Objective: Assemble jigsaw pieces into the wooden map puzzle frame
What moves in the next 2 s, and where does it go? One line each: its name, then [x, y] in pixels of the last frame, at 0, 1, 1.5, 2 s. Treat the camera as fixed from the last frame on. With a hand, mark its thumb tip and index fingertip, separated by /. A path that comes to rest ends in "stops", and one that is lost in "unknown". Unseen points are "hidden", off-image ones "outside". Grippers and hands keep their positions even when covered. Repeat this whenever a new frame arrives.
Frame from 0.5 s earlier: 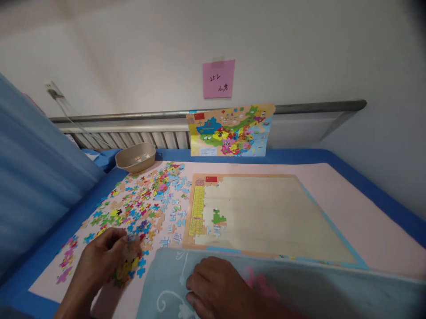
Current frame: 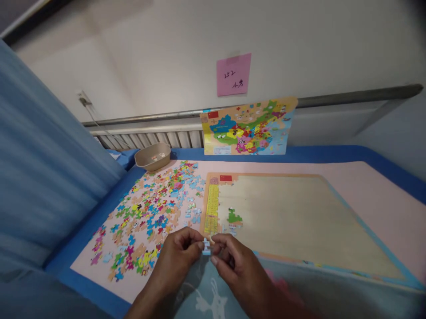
left hand: [206, 244]/[202, 247] [201, 259]/[207, 255] [202, 256]/[208, 258] [202, 256]/[208, 259]

